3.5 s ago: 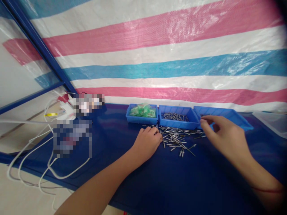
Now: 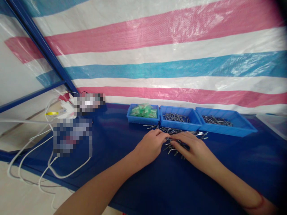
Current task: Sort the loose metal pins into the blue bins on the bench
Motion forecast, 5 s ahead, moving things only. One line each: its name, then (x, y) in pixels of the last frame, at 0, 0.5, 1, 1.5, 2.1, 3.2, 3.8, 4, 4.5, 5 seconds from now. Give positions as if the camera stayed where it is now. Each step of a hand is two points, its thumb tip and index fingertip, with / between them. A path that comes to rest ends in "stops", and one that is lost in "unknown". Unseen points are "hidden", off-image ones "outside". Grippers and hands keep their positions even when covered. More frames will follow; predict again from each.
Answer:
thin metal pin: (169, 137) (175, 138) (172, 137) hidden hidden hidden hidden hidden hidden hidden
thin metal pin: hidden hidden hidden hidden hidden (173, 138) (178, 137) (190, 124) hidden hidden
left hand: (166, 140)/(171, 139) (176, 143)/(177, 143) (175, 140)/(172, 138) (170, 151)/(167, 143) (163, 143)/(164, 142) (172, 135)/(172, 136) (173, 138)/(174, 141) (173, 142)/(171, 135) (166, 143)/(165, 142) (169, 136)/(174, 135)
right hand: (173, 143)/(169, 140) (178, 137)/(177, 139) (178, 141)/(174, 140) (221, 115)/(215, 117) (185, 131)/(182, 134) (174, 142)/(169, 142) (181, 141)/(181, 144) (196, 127)/(195, 129) (214, 119)/(216, 118) (178, 139)/(176, 135)

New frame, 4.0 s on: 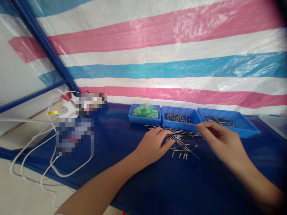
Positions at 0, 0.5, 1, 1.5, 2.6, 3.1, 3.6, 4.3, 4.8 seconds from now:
thin metal pin: hidden hidden (175, 136) (179, 138) (208, 114) hidden hidden hidden hidden
thin metal pin: hidden hidden hidden hidden hidden hidden (173, 135) (178, 140) (175, 138)
left hand: (175, 142)/(174, 135) (168, 144)/(167, 142) (172, 136)/(176, 135) (180, 143)/(182, 144) (176, 149)/(174, 140) (171, 145)/(169, 146) (172, 136)/(173, 138) (182, 146)/(181, 147) (179, 142)/(175, 140)
right hand: (198, 127)/(197, 130) (216, 119)/(219, 118) (180, 139)/(178, 136) (182, 141)/(179, 139) (210, 121)/(206, 122) (209, 121)/(203, 123) (185, 137)/(183, 133) (181, 144)/(181, 141) (181, 142)/(178, 142)

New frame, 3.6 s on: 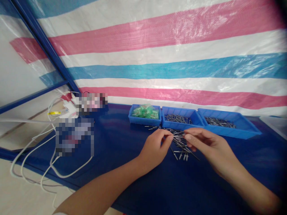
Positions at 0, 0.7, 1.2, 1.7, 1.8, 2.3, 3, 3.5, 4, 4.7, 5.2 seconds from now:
thin metal pin: (174, 136) (179, 141) (175, 139) hidden hidden hidden hidden hidden hidden hidden hidden
thin metal pin: hidden hidden hidden hidden hidden hidden (176, 140) (180, 138) (201, 121) hidden hidden
left hand: (173, 137)/(174, 139) (183, 147)/(181, 148) (179, 143)/(175, 140) (176, 151)/(174, 145) (174, 151)/(173, 147) (171, 145)/(169, 145) (176, 138)/(176, 139) (175, 138)/(176, 136) (178, 146)/(177, 139) (173, 141)/(176, 140) (180, 142)/(179, 137)
right hand: (186, 138)/(184, 134) (182, 145)/(181, 142) (182, 143)/(179, 143) unknown

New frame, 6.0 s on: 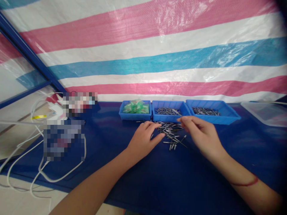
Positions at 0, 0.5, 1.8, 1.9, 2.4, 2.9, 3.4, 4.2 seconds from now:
left hand: (164, 136)/(163, 127) (161, 140)/(160, 137) (169, 136)/(169, 135) (168, 137)/(169, 136) (162, 132)/(161, 131) (144, 129)/(149, 125) (152, 130)/(150, 131) (168, 137)/(168, 135)
right hand: (182, 119)/(179, 122) (194, 112)/(191, 114) (169, 133)/(166, 132) (169, 134)/(165, 132) (170, 135)/(164, 135) (208, 106)/(198, 110) (174, 126)/(172, 131) (169, 133)/(165, 133)

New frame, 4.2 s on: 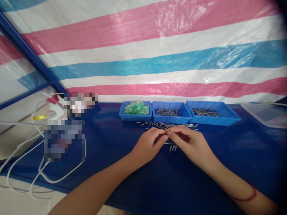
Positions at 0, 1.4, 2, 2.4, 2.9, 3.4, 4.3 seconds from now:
thin metal pin: hidden hidden (154, 134) (164, 133) (166, 135) (167, 135) hidden
left hand: (168, 138)/(168, 136) (157, 137)/(156, 135) (152, 135)/(150, 135) (162, 134)/(162, 135) (169, 140)/(170, 140) (169, 140)/(167, 139) (161, 141)/(161, 130)
right hand: (169, 134)/(166, 134) (188, 117)/(184, 119) (177, 124)/(173, 127) (166, 134)/(165, 134) (169, 135)/(166, 134) (170, 136)/(168, 137) (200, 112)/(194, 113)

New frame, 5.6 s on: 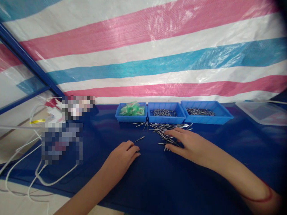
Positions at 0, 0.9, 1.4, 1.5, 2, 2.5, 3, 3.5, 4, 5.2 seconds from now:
thin metal pin: hidden (159, 131) (159, 132) (158, 132) (165, 128) hidden hidden hidden hidden hidden
left hand: (138, 154)/(140, 152) (157, 128)/(157, 128) (158, 131)/(159, 130) (157, 131)/(159, 130) (160, 134)/(161, 136) (166, 146)/(165, 143) (161, 144)/(160, 143) (160, 143)/(160, 142) (157, 134)/(158, 135) (161, 138)/(158, 136)
right hand: (168, 146)/(163, 135) (161, 133)/(160, 134) (159, 135)/(156, 139) (159, 135)/(158, 140) (169, 129)/(169, 133) (189, 113)/(190, 108) (169, 127)/(167, 127) (165, 133)/(163, 134) (159, 135)/(157, 137) (163, 133)/(161, 136)

